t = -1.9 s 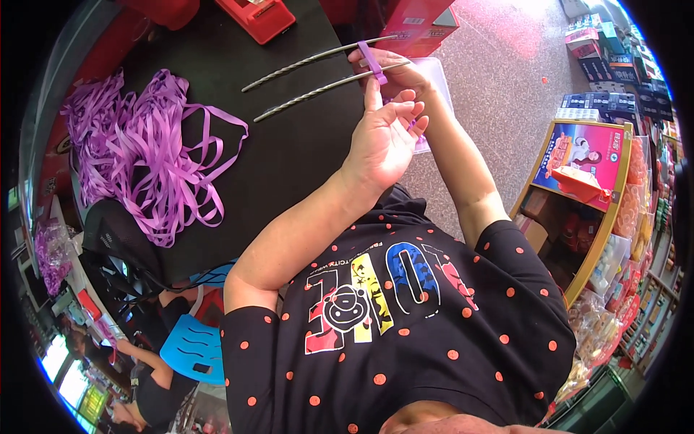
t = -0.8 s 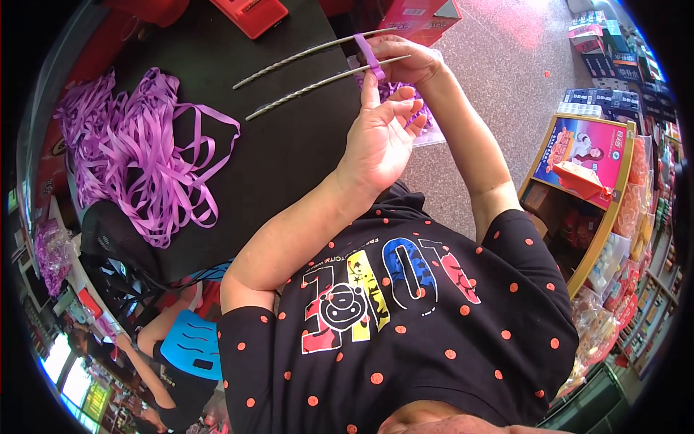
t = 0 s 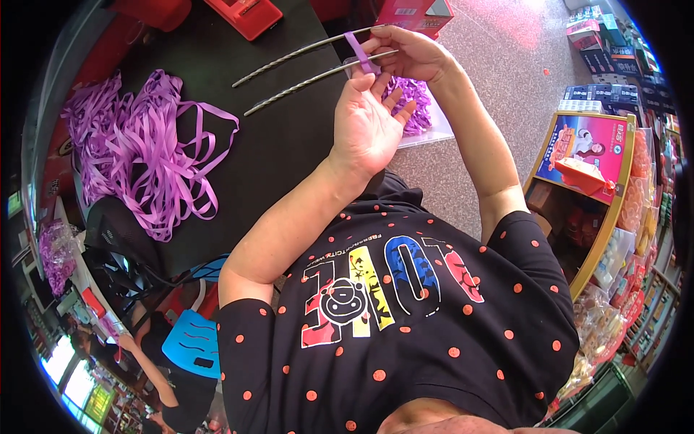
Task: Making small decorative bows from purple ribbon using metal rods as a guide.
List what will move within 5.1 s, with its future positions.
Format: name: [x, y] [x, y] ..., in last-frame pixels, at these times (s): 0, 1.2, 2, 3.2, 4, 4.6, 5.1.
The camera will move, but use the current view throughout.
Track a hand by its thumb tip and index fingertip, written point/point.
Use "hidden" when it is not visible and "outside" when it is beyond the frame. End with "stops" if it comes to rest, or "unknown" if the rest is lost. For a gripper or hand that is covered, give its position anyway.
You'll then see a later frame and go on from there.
left hand: [372, 75]/[374, 52] [357, 77]/[370, 57] [359, 74]/[375, 60] [385, 82]/[397, 82] [131, 104]/[130, 99] [146, 107]/[146, 97] [106, 128]/[103, 118]
right hand: [374, 29]/[362, 47] [357, 49]/[348, 55] [357, 56]/[376, 46] [355, 36]/[355, 34] [422, 122]/[422, 124] [436, 175]/[435, 173] [431, 172]/[429, 170]

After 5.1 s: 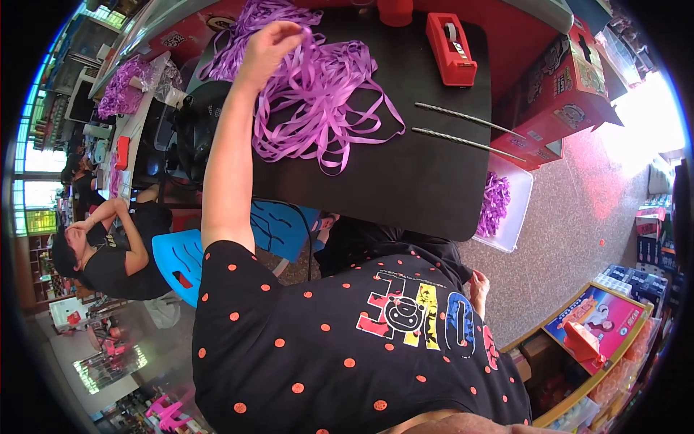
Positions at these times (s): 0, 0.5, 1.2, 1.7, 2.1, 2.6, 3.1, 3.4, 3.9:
purple ribbon: [305, 46] [185, 22] outside outside [284, 12] [459, 109] [514, 177] [561, 220] [496, 162]
left hand: [301, 40]/[303, 31] [100, 20]/[115, 6] unknown
right hand: [473, 270]/[471, 268] [476, 253]/[474, 251] [529, 237]/[529, 229] [308, 115]/[313, 60] [359, 94]/[351, 82] [524, 87]/[485, 56] [602, 186]/[589, 175] [593, 190]/[583, 183] [522, 147]/[509, 143]

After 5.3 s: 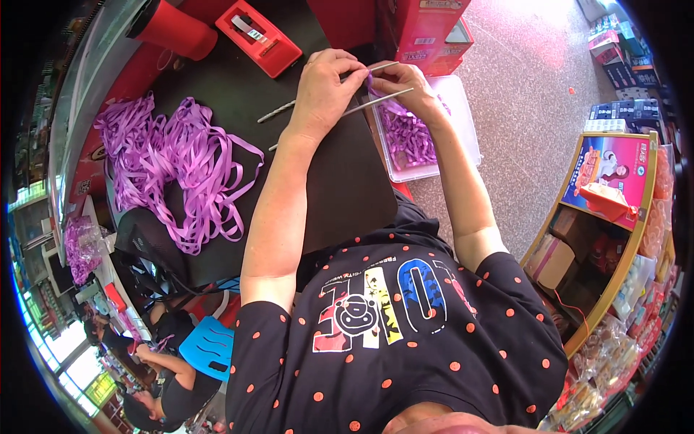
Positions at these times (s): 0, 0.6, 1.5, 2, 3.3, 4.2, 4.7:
purple ribbon: [374, 91] [376, 97] [371, 105] [377, 109] [409, 161] [404, 174] [425, 175]
right hand: [370, 82]/[367, 72] [394, 120]/[395, 117] [389, 133]/[387, 133] [385, 138]/[389, 131] [439, 251]/[444, 243] [427, 261]/[423, 254] [455, 272]/[466, 267]

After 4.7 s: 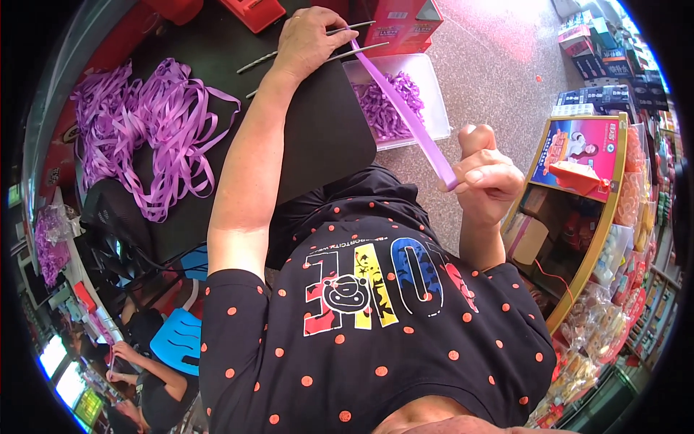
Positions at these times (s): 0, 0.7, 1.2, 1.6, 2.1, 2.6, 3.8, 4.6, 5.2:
purple ribbon: [403, 111] outside [341, 14] [359, 50] [368, 74] [369, 76] [350, 33] [355, 44] [353, 40]
left hand: [354, 34]/[341, 28] [345, 31]/[343, 29] [336, 36]/[340, 28] [334, 36]/[344, 26] [333, 35]/[343, 25] [335, 36]/[345, 26] [335, 37]/[338, 29] [334, 34]/[337, 27] [358, 63]/[369, 55]
right hand: [448, 188]/[459, 178] outside outside [362, 45]/[350, 47] [416, 125]/[401, 112] [414, 132]/[402, 115] outside [396, 52]/[376, 60] [389, 51]/[372, 58]

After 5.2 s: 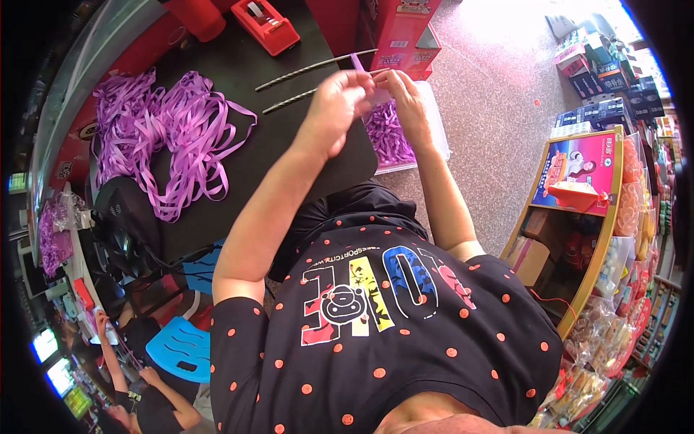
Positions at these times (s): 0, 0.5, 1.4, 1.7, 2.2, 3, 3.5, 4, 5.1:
piece of clear tape: hidden hidden [271, 16] [273, 12] [282, 23] [357, 40] [370, 74] hidden hidden
left hand: [362, 87]/[372, 79] [350, 73]/[377, 73] [342, 74]/[374, 76] [343, 74]/[375, 75] [341, 74]/[374, 73] [360, 75]/[374, 77] [384, 88]/[364, 79] stops
right hand: [390, 75]/[375, 82] [393, 62]/[378, 73] [270, 8]/[276, 15] [271, 4]/[280, 8] [292, 27]/[297, 30] [353, 32]/[364, 60] [383, 74]/[380, 79] [406, 72]/[391, 78] [356, 66]/[362, 64]

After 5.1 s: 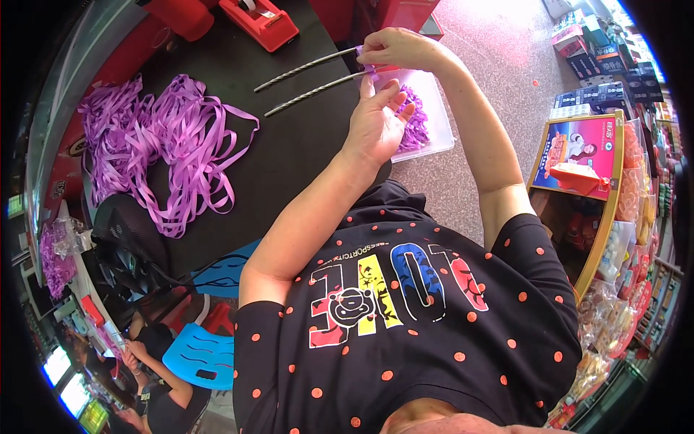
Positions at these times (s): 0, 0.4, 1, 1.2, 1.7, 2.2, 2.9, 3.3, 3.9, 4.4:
left hand: [397, 85]/[374, 68] [398, 85]/[375, 68] [397, 93]/[380, 69] [395, 95]/[374, 73] [396, 96]/[376, 73] [397, 96]/[380, 67] [395, 101]/[381, 66] [388, 98]/[379, 68] stops
right hand: [361, 59]/[366, 55] [363, 61]/[374, 57] [380, 53]/[364, 58] [363, 66]/[346, 66] [369, 60]/[358, 65] [377, 47]/[369, 60] [381, 48]/[376, 56] [367, 62]/[359, 66] [373, 55]/[374, 63] [363, 65]/[377, 62]

